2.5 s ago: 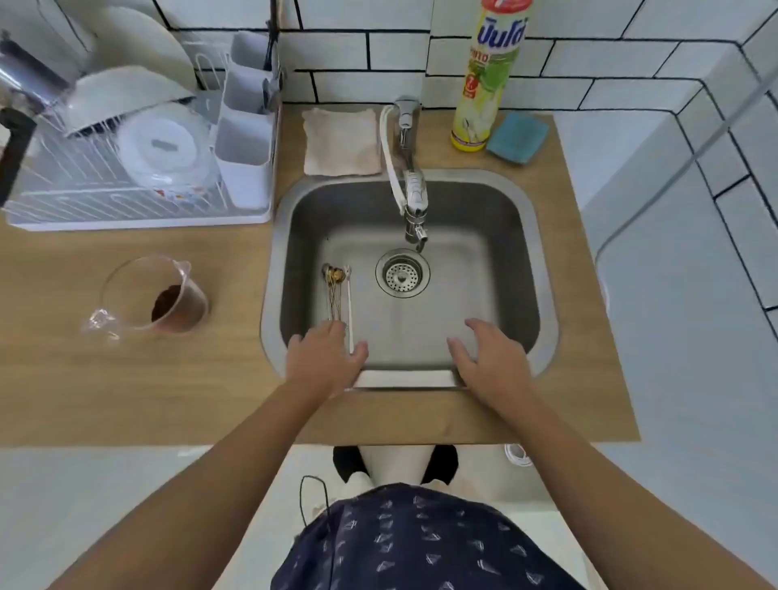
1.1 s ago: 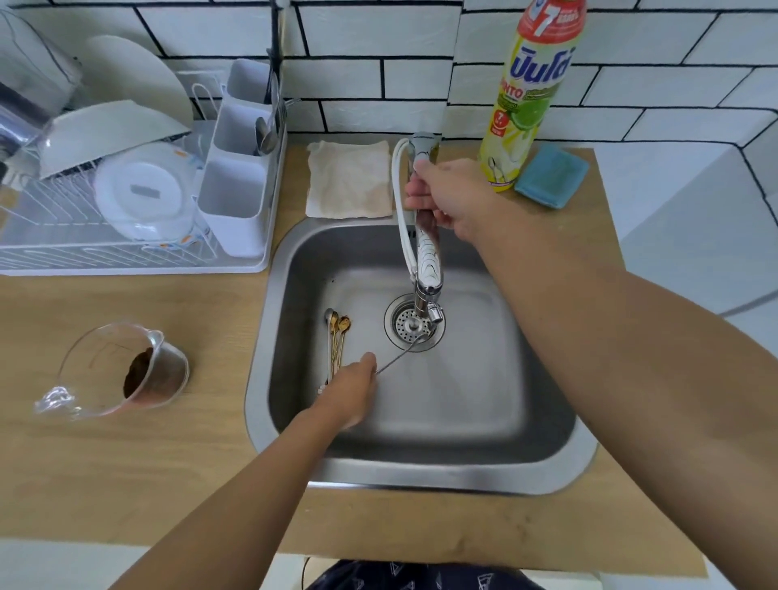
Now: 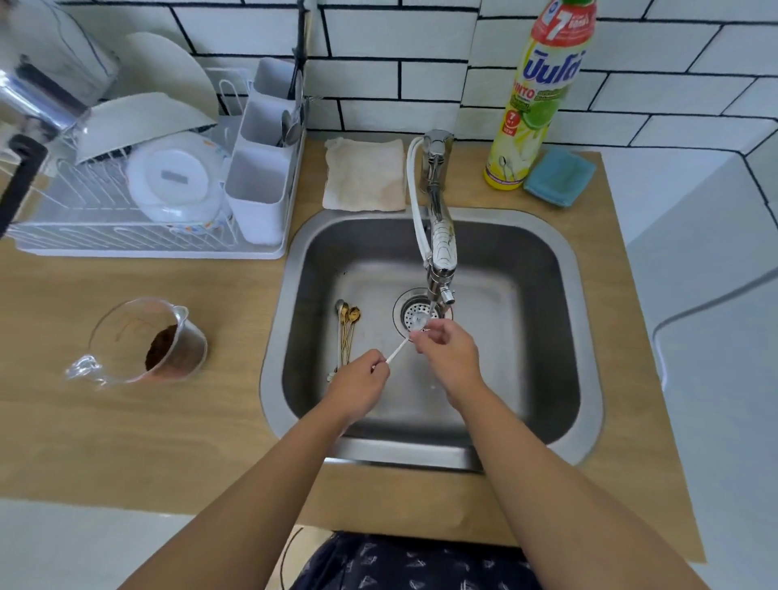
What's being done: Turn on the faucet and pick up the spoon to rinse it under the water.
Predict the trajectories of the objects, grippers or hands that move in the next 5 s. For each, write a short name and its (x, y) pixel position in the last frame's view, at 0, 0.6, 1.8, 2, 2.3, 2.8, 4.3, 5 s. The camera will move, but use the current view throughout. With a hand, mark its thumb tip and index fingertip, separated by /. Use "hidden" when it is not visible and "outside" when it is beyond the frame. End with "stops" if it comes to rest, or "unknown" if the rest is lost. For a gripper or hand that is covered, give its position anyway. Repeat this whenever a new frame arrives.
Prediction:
left hand: (383, 360)/(388, 373) (391, 357)/(392, 371) (390, 351)/(388, 381) (397, 345)/(386, 381) (396, 345)/(400, 374) (396, 345)/(394, 375) (396, 351)/(401, 363) (396, 354)/(401, 367)
right hand: (409, 332)/(421, 326) (426, 315)/(418, 323) (424, 321)/(414, 319) (410, 335)/(415, 315) (417, 325)/(417, 319) (432, 315)/(423, 322) (423, 315)/(418, 323) (421, 317)/(416, 328)

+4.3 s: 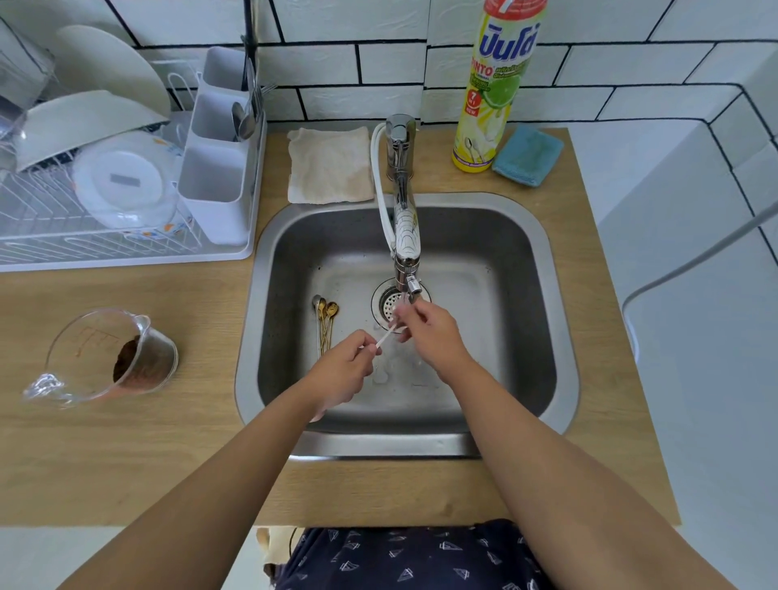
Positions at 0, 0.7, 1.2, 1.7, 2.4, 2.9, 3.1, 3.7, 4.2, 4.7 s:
long silver spoon: (383, 338) (384, 341) (381, 340) (375, 337) (437, 304) (443, 298) (442, 301) (447, 301) (439, 301) (450, 293)
left hand: (373, 343)/(379, 355) (373, 346)/(379, 359) (372, 346)/(375, 363) (365, 339)/(369, 361) (411, 308)/(412, 323) (418, 302)/(415, 326) (410, 311)/(416, 330) (411, 305)/(392, 338) (421, 303)/(399, 332) (421, 301)/(421, 312)
right hand: (398, 305)/(394, 314) (397, 308)/(392, 318) (394, 306)/(383, 313) (376, 323)/(382, 309) (445, 292)/(448, 286) (454, 283)/(450, 280) (456, 284)/(454, 281) (453, 285)/(453, 288) (449, 282)/(452, 293) (465, 273)/(468, 284)

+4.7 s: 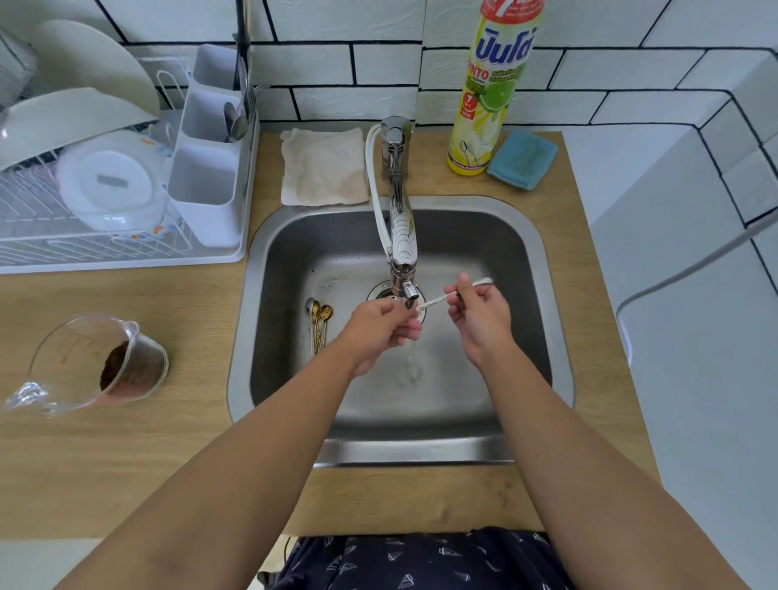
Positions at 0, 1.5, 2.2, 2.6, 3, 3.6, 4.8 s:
long silver spoon: (445, 297) (396, 329) (394, 328) (392, 329) (386, 330) (384, 334) (373, 343)
left hand: (417, 305)/(417, 316) (372, 342)/(377, 363) (371, 338)/(376, 353) (373, 333)/(373, 350) (374, 335)/(373, 351) (376, 338)/(375, 356) (359, 355)/(342, 375)
right hand: (460, 276)/(464, 288) (404, 308)/(406, 321) (405, 308)/(404, 317) (401, 310)/(403, 316) (378, 326)/(385, 333) (374, 333)/(383, 341) (403, 307)/(390, 321)

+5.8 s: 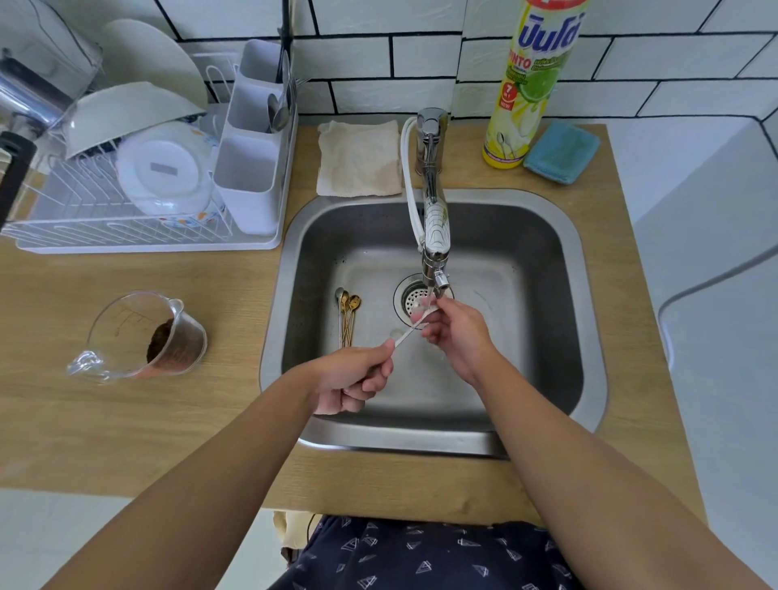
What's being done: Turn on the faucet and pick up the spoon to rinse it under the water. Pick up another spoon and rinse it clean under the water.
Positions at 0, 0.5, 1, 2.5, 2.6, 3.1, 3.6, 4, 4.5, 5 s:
long silver spoon: (405, 336) (397, 338) (472, 295) (481, 316) (480, 316) (457, 315) (443, 323) (442, 321) (446, 320) (447, 314)
small gold spoon: (350, 327) (350, 327) (350, 327) (355, 328) (364, 326) (418, 331) (408, 332) (412, 331) (408, 332) (404, 336)
left hand: (393, 342)/(385, 372) (386, 347)/(385, 370) (430, 303)/(433, 323) (356, 332)/(348, 339) (369, 327)/(363, 333) (423, 336)/(428, 347) (414, 335)/(425, 337) (415, 333)/(425, 344) (402, 339)/(411, 357) (397, 323)/(404, 357)
right hand: (433, 296)/(420, 305) (408, 312)/(409, 320) (457, 290)/(453, 291) (473, 295)/(459, 303) (471, 296)/(458, 304) (419, 311)/(429, 307) (411, 315)/(416, 304) (412, 310)/(419, 305) (412, 312)/(417, 311) (436, 293)/(423, 309)

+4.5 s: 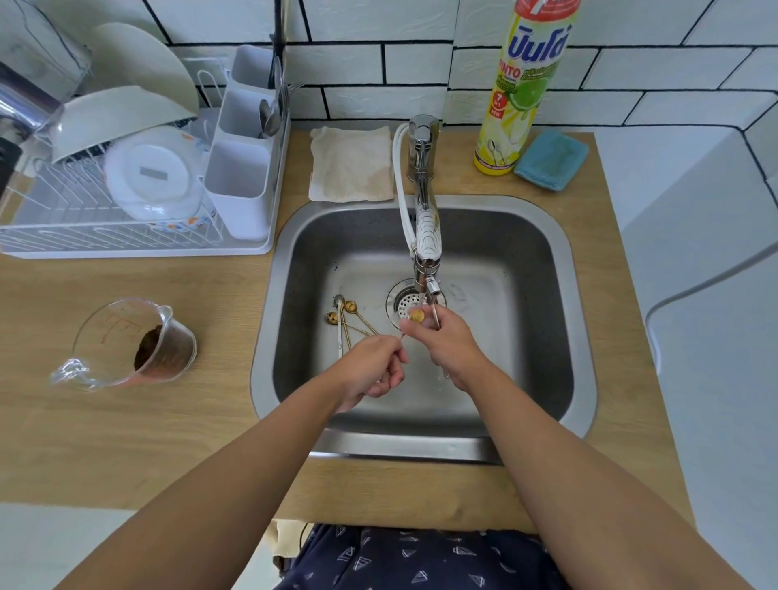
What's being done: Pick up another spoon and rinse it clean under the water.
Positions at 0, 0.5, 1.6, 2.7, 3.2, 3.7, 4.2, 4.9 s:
long silver spoon: (438, 325) (439, 319) (436, 316) (437, 315) (436, 315) (455, 308) (488, 300) (483, 303)
small gold spoon: (400, 338) (396, 342) (399, 339) (400, 333) (400, 333) (431, 309) (460, 298) (455, 301)
left hand: (394, 344)/(404, 362) (389, 328)/(396, 363) (396, 346)/(398, 356) (397, 338)/(403, 349) (396, 336)/(398, 349) (406, 312)/(415, 328) (429, 306)/(439, 307) (428, 308)/(427, 324)
right hand: (405, 317)/(409, 316) (428, 298)/(415, 314) (415, 302)/(409, 318) (401, 317)/(405, 313) (419, 300)/(409, 308) (430, 298)/(425, 311) (465, 286)/(459, 297) (453, 289)/(458, 309)

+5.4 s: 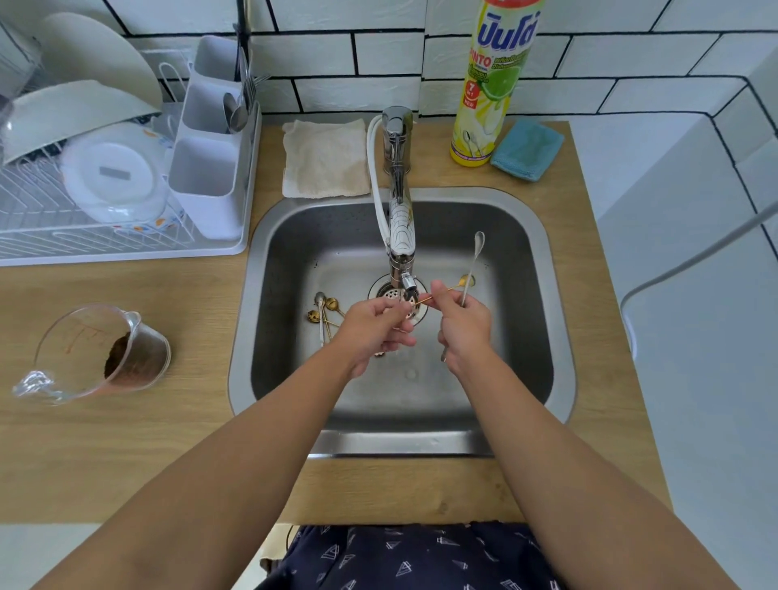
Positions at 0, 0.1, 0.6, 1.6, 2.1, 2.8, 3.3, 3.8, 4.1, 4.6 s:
long silver spoon: (463, 296) (452, 297) (470, 293) (447, 297) (434, 297) (434, 295) (424, 301) (440, 292) (422, 305) (422, 292)
small gold spoon: (432, 297) (427, 299) (435, 294) (423, 298) (408, 300) (403, 300) (399, 309) (404, 304) (392, 314) (407, 308)
left hand: (411, 303)/(409, 313) (415, 301)/(400, 317) (407, 306)/(411, 305) (397, 289)/(399, 318) (389, 309)/(395, 331) (378, 325)/(387, 334) (392, 326)/(402, 336) (392, 327)/(394, 338) (386, 324)/(396, 334) (391, 332)/(394, 334)
right hand: (434, 283)/(437, 303) (427, 286)/(435, 309) (441, 280)/(441, 299) (420, 287)/(423, 304) (405, 294)/(406, 302) (399, 293)/(401, 295) (386, 302)/(387, 308) (402, 293)/(403, 302) (390, 307)/(390, 310) (410, 283)/(396, 293)

